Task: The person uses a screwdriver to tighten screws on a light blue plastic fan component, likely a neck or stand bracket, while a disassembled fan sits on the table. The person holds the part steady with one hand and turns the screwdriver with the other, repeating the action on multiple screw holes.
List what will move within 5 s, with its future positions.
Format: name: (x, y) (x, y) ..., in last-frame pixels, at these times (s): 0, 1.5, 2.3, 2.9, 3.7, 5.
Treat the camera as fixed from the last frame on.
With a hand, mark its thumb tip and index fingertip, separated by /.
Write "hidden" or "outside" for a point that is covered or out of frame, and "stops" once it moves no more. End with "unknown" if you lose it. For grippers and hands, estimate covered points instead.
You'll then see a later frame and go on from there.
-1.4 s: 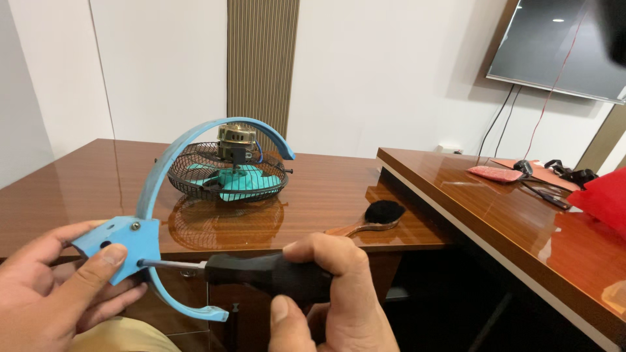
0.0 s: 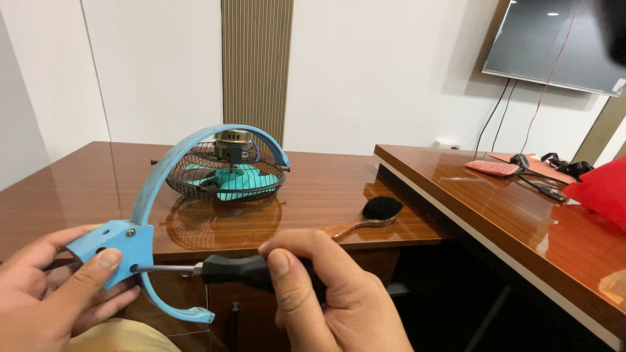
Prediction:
light blue plastic fan bracket: (130, 243) (132, 242) (133, 245) (124, 247) (127, 245) (130, 261)
left hand: (108, 252)/(109, 234) (110, 256)/(110, 245) (114, 261)/(108, 243) (107, 258)/(102, 242) (107, 261)/(99, 245) (116, 277)/(102, 258)
right hand: (283, 267)/(278, 254) (267, 298)/(283, 238) (277, 287)/(293, 243) (264, 291)/(272, 261) (274, 272)/(278, 257) (286, 274)/(290, 252)

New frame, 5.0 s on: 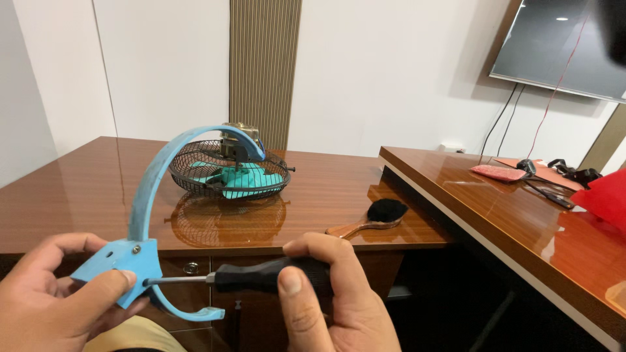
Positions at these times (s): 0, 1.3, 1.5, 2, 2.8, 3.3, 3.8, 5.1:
light blue plastic fan bracket: (135, 257) (127, 258) (126, 256) (116, 251) (100, 240) (99, 245) (105, 245) (98, 242)
black-handled screwdriver: (241, 279) (246, 277) (248, 274) (243, 274) (238, 263) (240, 268) (248, 265) (230, 280)
left hand: (121, 272)/(108, 254) (125, 278)/(99, 253) (126, 275)/(100, 251) (118, 273)/(85, 243) (111, 268)/(67, 232) (118, 267)/(77, 248) (124, 265)/(82, 255) (110, 256)/(69, 233)
right hand: (292, 275)/(296, 252) (299, 264)/(308, 259) (291, 274)/(303, 241) (289, 261)/(295, 259) (303, 263)/(311, 239) (305, 252)/(295, 253) (319, 240)/(313, 255) (259, 307)/(282, 263)

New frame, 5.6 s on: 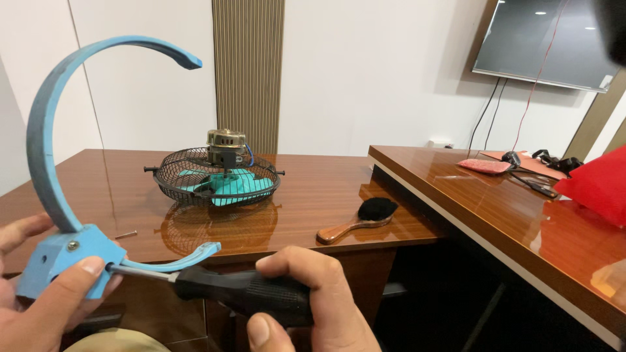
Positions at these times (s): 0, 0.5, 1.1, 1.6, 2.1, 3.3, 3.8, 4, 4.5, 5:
light blue plastic fan bracket: (73, 247) (84, 256) (67, 254) (62, 257) (63, 260) (54, 264) stops
black-handled screwdriver: (211, 286) (224, 279) (208, 287) (206, 288) (213, 281) (206, 285) (214, 282) (213, 285) stops
left hand: (90, 263)/(48, 223) (100, 271)/(77, 235) (85, 258)/(66, 234) (90, 252)/(70, 234) (90, 258)/(72, 238) (79, 259)/(56, 239) (85, 257)/(68, 240) (84, 257)/(60, 237) stops
right hand: (255, 309)/(272, 266) (284, 278)/(299, 246) (264, 286)/(265, 274) (257, 290)/(259, 274) (264, 289)/(272, 265) (258, 309)/(274, 262) (268, 291)/(286, 251) (272, 305)/(292, 259) (271, 279)/(273, 262) (269, 298)/(284, 268)

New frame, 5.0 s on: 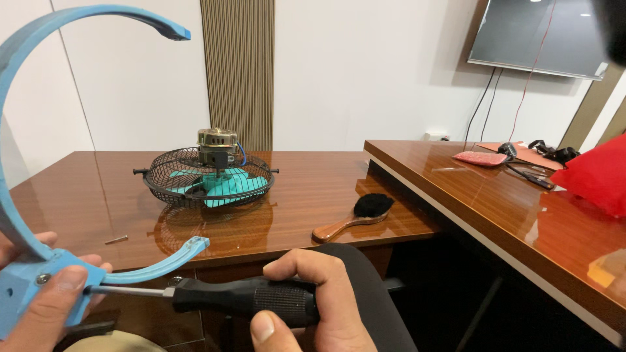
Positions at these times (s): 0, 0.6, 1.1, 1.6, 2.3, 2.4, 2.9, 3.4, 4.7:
light blue plastic fan bracket: (41, 277) (27, 273) (33, 268) (44, 278) (35, 274) (39, 276) (36, 275) (32, 276) (39, 280)
black-handled screwdriver: (205, 296) (197, 293) (195, 291) (210, 299) (202, 298) (207, 297) (193, 307) (197, 308) (199, 308)
left hand: (78, 265)/(49, 244) (61, 269)/(37, 245) (66, 264)/(37, 240) (87, 281)/(51, 242) (73, 271)/(43, 244) (76, 269)/(49, 245) (71, 267)/(44, 241) (67, 269)/(40, 243) (76, 278)/(45, 252)
right hand: (264, 304)/(279, 272) (261, 322)/(278, 258) (257, 307)/(271, 264) (275, 304)/(292, 268) (259, 303)/(269, 275) (265, 317)/(287, 268) (264, 307)/(262, 290) (273, 301)/(281, 279) (263, 345)/(276, 276)

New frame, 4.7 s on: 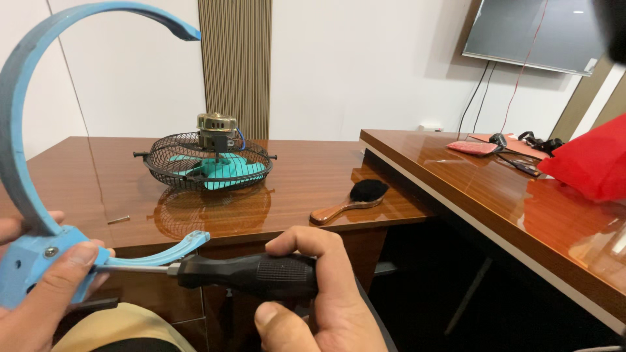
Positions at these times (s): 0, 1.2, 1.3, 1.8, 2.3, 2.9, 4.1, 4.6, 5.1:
left hand: (85, 250)/(54, 225) (81, 254)/(50, 227) (78, 246)/(48, 220) (85, 249)/(49, 224) (92, 251)/(60, 226) (76, 240)/(49, 216) (85, 245)/(52, 218) (94, 248)/(62, 219) (92, 246)/(60, 221)
right hand: (268, 305)/(279, 246) (268, 294)/(279, 249) (269, 283)/(277, 256) (266, 303)/(289, 256) (286, 268)/(294, 258) (263, 284)/(268, 264) (275, 273)/(274, 256) (282, 299)/(290, 247) (277, 304)/(285, 258)

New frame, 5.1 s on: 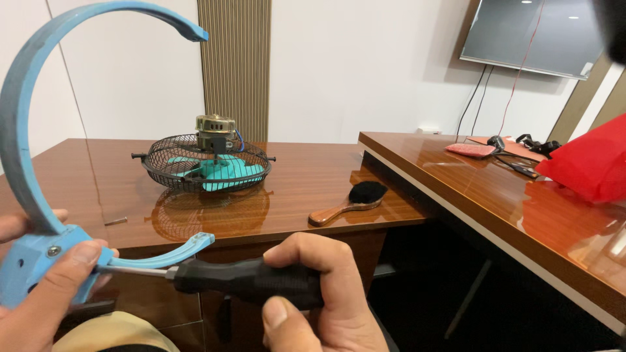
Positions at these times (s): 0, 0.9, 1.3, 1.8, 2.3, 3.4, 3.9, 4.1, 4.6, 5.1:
right hand: (275, 305)/(284, 259) (266, 280)/(266, 263) (255, 308)/(269, 255) (267, 312)/(268, 266) (250, 298)/(248, 269) (271, 279)/(280, 253) (285, 268)/(279, 255) (263, 281)/(271, 252) (266, 294)/(274, 260) (275, 283)/(283, 251)

